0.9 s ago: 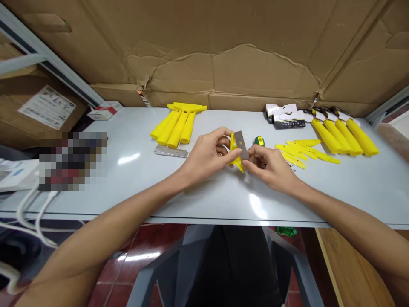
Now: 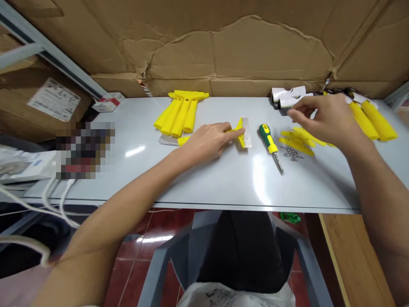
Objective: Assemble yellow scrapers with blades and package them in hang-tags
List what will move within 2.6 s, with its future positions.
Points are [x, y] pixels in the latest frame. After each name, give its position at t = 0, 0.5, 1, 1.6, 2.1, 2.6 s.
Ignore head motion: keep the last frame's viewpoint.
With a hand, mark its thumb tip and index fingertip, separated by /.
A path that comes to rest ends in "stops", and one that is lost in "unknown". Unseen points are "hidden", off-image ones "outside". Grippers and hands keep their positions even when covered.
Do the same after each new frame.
yellow scraper handle: [238, 134] [236, 141] [240, 145] [243, 144] [240, 150] [242, 142]
metal scraper blade: [247, 133] [244, 143] [248, 147] [249, 146] [248, 156] [255, 150]
flat yellow clamp plate: [318, 128] [318, 128] [325, 123] [315, 103] [259, 141] [252, 139]
left hand: [225, 138]/[244, 131] [231, 145]/[241, 145] [244, 148]/[243, 149] [244, 146]/[244, 150] [244, 156]/[247, 152] [243, 150]/[245, 144]
right hand: [291, 114]/[292, 119] [306, 130]/[304, 128] [322, 127]/[319, 122] [313, 107]/[315, 105] [258, 147]/[248, 148] [251, 148]/[250, 146]

